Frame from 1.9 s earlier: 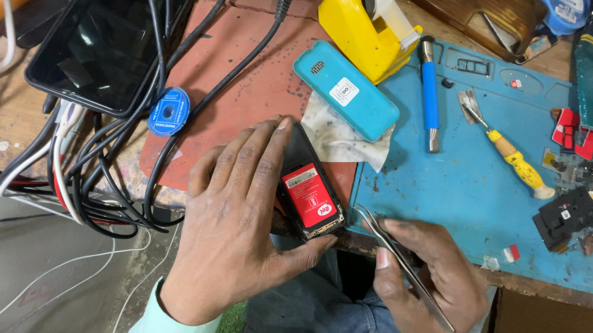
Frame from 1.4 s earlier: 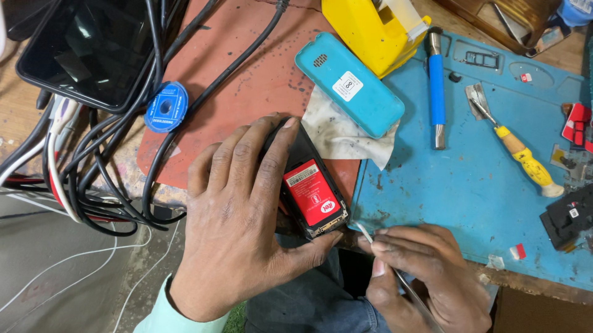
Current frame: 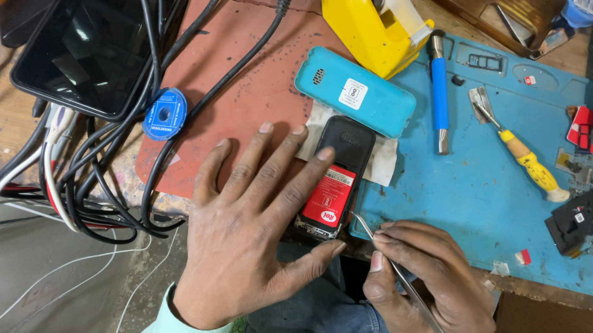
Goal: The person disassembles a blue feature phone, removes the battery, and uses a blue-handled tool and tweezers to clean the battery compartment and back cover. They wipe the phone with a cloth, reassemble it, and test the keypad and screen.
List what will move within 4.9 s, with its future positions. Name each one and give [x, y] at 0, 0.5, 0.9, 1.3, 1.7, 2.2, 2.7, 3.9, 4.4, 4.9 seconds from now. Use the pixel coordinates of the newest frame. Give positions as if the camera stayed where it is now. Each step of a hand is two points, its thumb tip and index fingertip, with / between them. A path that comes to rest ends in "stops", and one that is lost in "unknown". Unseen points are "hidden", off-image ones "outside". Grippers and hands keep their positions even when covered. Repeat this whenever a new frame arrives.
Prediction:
black feature phone with red battery: [335, 178] [322, 176] [323, 175] [323, 175] [319, 173] [323, 178] [325, 187] [294, 177] stops
curved metal tweezers: [399, 275] [379, 282] [398, 264] [372, 282] [376, 276] [424, 207] [432, 237] [409, 250] [399, 233] [402, 208]
left hand: [341, 245]/[323, 150] [330, 240]/[298, 178] [330, 237]/[301, 179] [332, 236]/[303, 181] [326, 231]/[299, 179] [314, 233]/[295, 178] [323, 222]/[294, 186] [327, 201]/[303, 129] [326, 205]/[310, 133] [326, 207]/[310, 134]
right hand: [364, 262]/[382, 239] [349, 273]/[365, 246] [368, 239]/[381, 220] [340, 267]/[352, 241] [343, 255]/[361, 231] [398, 182]/[406, 164] [400, 203]/[424, 185] [365, 224]/[382, 204] [370, 205]/[383, 183] [368, 188]/[383, 166]

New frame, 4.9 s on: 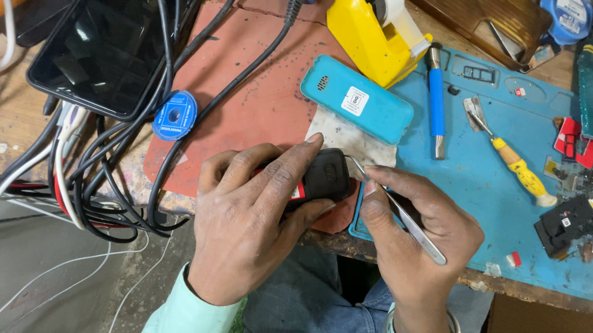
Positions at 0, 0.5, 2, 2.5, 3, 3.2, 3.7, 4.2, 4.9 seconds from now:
curved metal tweezers: [399, 211] [399, 225] [399, 224] [398, 256] [449, 199] [425, 183] stops
blue-handled double-ended brush: [436, 102] [436, 102] [436, 102] [436, 102] [436, 102] [436, 102] [489, 106] [422, 182] [445, 234]
left hand: [326, 209]/[312, 138] [327, 209]/[315, 140] [329, 206]/[315, 138] [330, 205]/[318, 139] [327, 208]/[306, 137] [324, 209]/[310, 146] [325, 216]/[314, 153] [328, 219]/[319, 156] [327, 217]/[321, 155]
right hand: [367, 192]/[381, 171] [362, 200]/[379, 175] [364, 194]/[378, 170] [367, 228]/[381, 199] [419, 197]/[446, 187] [423, 184]/[458, 160] [492, 123]/[519, 116] [376, 181]/[375, 169] [373, 213]/[379, 193]

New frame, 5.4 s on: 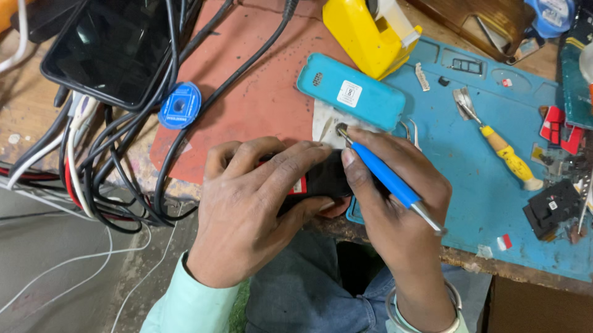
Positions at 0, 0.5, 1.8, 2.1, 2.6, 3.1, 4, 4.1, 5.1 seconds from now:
black feature phone with red battery: [299, 179] [296, 178] [309, 174] [308, 172] [297, 171] [299, 169] [300, 168] [299, 168] [311, 170]
blue-handled double-ended brush: [385, 176] [429, 239] [404, 241] [330, 278] [398, 223] [392, 244] [394, 243] [402, 258] [355, 288]
left hand: [328, 204]/[325, 143] [308, 216]/[287, 134] [292, 227]/[259, 161] [294, 230]/[257, 167] [286, 235]/[273, 199] [307, 235]/[308, 182] [296, 234]/[313, 176] [291, 235]/[309, 175] [316, 228]/[343, 167]
right hand: [356, 164]/[364, 144] [378, 210]/[398, 191] [362, 195]/[386, 183] [312, 227]/[326, 214] [360, 199]/[374, 182] [347, 220]/[347, 204] [359, 229]/[371, 207] [362, 229]/[373, 207] [345, 247]/[355, 231]

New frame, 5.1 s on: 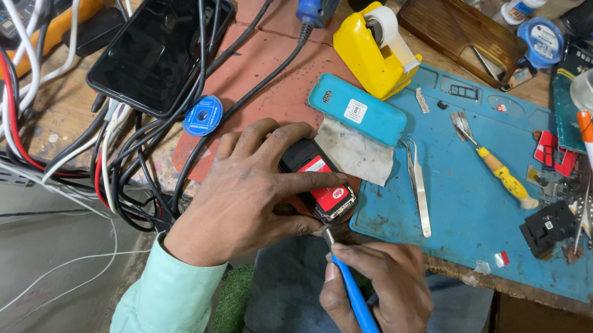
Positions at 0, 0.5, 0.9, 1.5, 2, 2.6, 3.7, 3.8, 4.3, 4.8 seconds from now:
black feature phone with red battery: [317, 179] [317, 183] [309, 197] [313, 198] [315, 197] stops
blue-handled double-ended brush: [355, 294] [408, 294] [398, 248] [358, 283] [298, 317] [343, 264] [468, 181] [468, 180] [463, 182] [463, 182]
left hand: [319, 236]/[347, 178] [316, 228]/[348, 176] [307, 228]/[316, 168] [291, 239]/[317, 161] [296, 220]/[322, 160] [286, 238]/[316, 161] [300, 217]/[297, 160] [295, 213]/[295, 159] [290, 224]/[278, 189] [283, 214]/[277, 194]
right hand: [347, 256]/[356, 241] [369, 252]/[374, 238] [368, 222]/[384, 209] [330, 240]/[344, 227] [287, 285]/[297, 269] [312, 248]/[320, 232] [458, 190]/[484, 175] [457, 189]/[479, 180] [455, 193]/[485, 189] [464, 203]/[486, 202]

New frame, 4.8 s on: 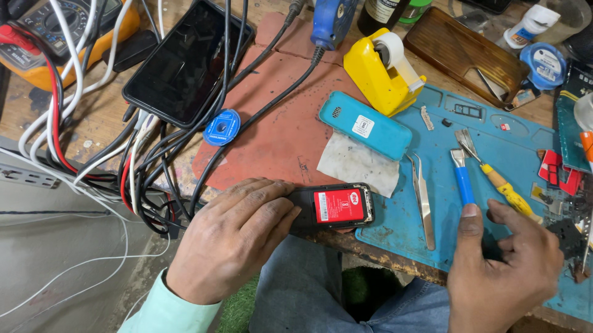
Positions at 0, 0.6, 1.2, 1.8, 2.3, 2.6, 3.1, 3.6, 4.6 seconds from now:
black feature phone with red battery: [325, 206] [325, 207] [326, 207] [321, 206] [322, 208] [324, 207] [326, 198] [326, 193] [304, 144]
light blue phone back cover: [365, 126] [365, 126] [365, 126] [365, 126] [365, 126] [365, 126] [365, 122] [379, 215] [352, 199]
blue-handled double-ended brush: [465, 192] [465, 192] [465, 192] [465, 192] [465, 192] [465, 192] [465, 192] [465, 192] [462, 232]
left hand: [291, 221]/[286, 201] [287, 222]/[281, 204] [288, 222]/[283, 203] [259, 196]/[253, 185] [281, 246]/[273, 177] [282, 245]/[282, 184] [294, 229]/[283, 167] [316, 223]/[296, 152] [323, 238]/[304, 177]
right hand: [470, 218]/[492, 218] [477, 230]/[493, 225] [477, 226]/[493, 222] [314, 236]/[335, 202] [306, 243]/[314, 201] [312, 275]/[290, 245] [384, 162]/[389, 147] [414, 249]/[417, 233] [421, 220]/[433, 203]

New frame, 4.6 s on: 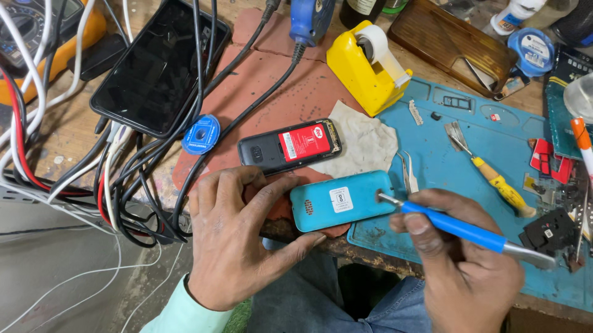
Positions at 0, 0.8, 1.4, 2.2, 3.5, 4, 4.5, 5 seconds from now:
blue-handled double-ended brush: [456, 228] [403, 213] [358, 224] [365, 216] [375, 221] [360, 205] [359, 203] [356, 210]
left hand: [316, 240]/[293, 179] [310, 236]/[289, 185] [310, 237]/[290, 185] [317, 236]/[299, 182] [324, 233]/[307, 181] stops
right hand: [415, 217]/[426, 198] [360, 208]/[364, 197] [331, 217]/[342, 204] [333, 209]/[340, 201] [336, 210]/[345, 198] [328, 202]/[336, 192] [328, 202]/[337, 193] [328, 207]/[338, 199]

